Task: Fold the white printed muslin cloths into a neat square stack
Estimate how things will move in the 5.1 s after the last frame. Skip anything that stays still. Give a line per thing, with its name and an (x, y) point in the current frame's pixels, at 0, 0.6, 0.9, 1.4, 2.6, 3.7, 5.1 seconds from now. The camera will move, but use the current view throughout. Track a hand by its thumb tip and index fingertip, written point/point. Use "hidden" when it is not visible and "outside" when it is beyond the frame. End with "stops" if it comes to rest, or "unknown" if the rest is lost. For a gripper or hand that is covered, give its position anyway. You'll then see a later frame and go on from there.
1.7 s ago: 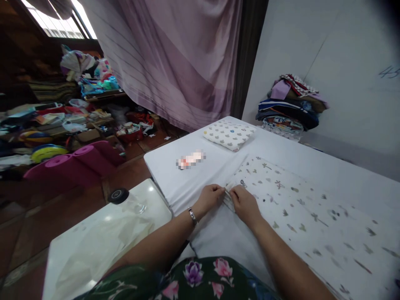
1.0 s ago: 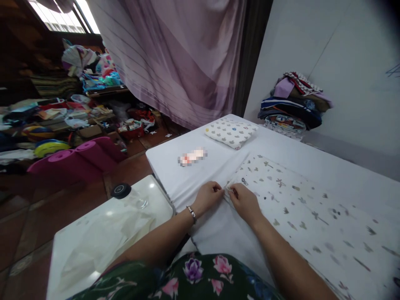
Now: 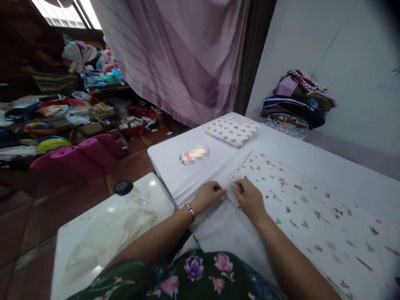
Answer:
white muslin cloth with small scattered prints: (301, 212) (301, 211) (301, 212) (301, 212) (301, 211) (287, 198) (303, 214)
left hand: (225, 191)/(222, 193) (227, 187)/(225, 191) (228, 184)/(226, 190) (228, 186)/(228, 190) (229, 184)/(229, 190) (229, 187)/(229, 192) (234, 181)/(230, 184)
right hand: (236, 187)/(236, 186) (233, 191)/(230, 189) (232, 191)/(230, 191) (233, 188)/(233, 191) (233, 190)/(233, 189) (234, 189)/(232, 191) (259, 220)/(257, 207)

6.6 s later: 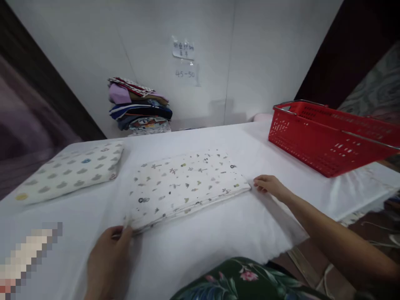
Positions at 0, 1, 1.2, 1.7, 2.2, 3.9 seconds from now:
white muslin cloth with small scattered prints: (184, 183) (183, 185) (183, 185) (184, 185) (185, 184) (185, 168)
left hand: (130, 226)/(127, 232) (130, 226)/(125, 233) (130, 226)/(126, 232) (133, 229)/(128, 233) (134, 226)/(127, 230) (107, 181)/(104, 175)
right hand: (254, 181)/(254, 184) (247, 188)/(246, 183) (248, 186)/(246, 185) (249, 180)/(247, 179) (250, 187)/(247, 179) unknown

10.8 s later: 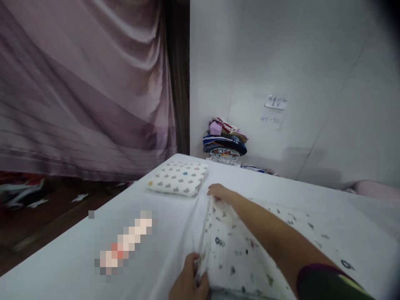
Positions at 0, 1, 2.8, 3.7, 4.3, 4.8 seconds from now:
white muslin cloth with small scattered prints: (266, 254) (290, 253) (277, 248) (284, 263) (271, 254) (274, 259)
right hand: (209, 192)/(211, 189) (242, 260)/(236, 232) outside outside (299, 227)/(300, 217) (299, 227)/(300, 217)

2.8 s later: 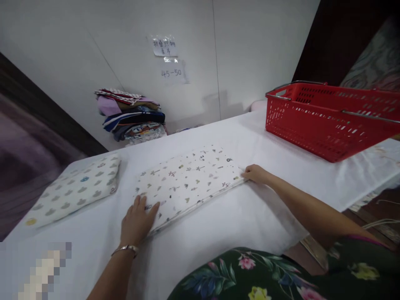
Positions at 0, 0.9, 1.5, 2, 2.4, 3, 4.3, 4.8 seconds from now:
white muslin cloth with small scattered prints: (188, 183) (192, 188) (193, 188) (196, 188) (192, 190) (185, 187) (183, 189) (182, 190)
left hand: (158, 205)/(147, 197) (136, 225)/(124, 224) (158, 184)/(147, 179) (155, 184)/(147, 179) (132, 199)/(131, 199) (136, 204)/(135, 201) (132, 201)/(137, 201) (129, 201)/(139, 200)
right hand: (243, 176)/(248, 179) (243, 183)/(245, 178) (205, 159)/(207, 152) (207, 159)/(209, 152) (196, 160)/(198, 158) (128, 197)/(137, 194) (138, 189)/(140, 193) (135, 194)/(138, 195)

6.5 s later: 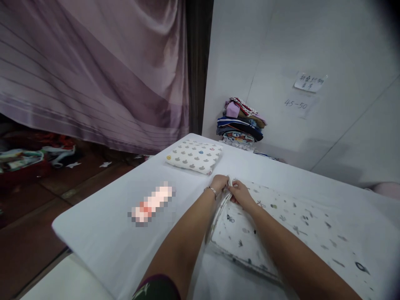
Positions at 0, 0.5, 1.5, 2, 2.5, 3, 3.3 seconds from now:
left hand: (232, 180)/(228, 180) (228, 173)/(230, 180) (224, 190)/(224, 191) (228, 193)/(228, 195) (222, 201)/(222, 204) (223, 205)/(223, 204) (221, 216)/(221, 218)
right hand: (228, 186)/(229, 187) (225, 188)/(229, 186) (229, 190)/(229, 188) (225, 189)/(227, 189) (226, 189)/(228, 190) (224, 194)/(229, 183) (230, 200)/(227, 188)

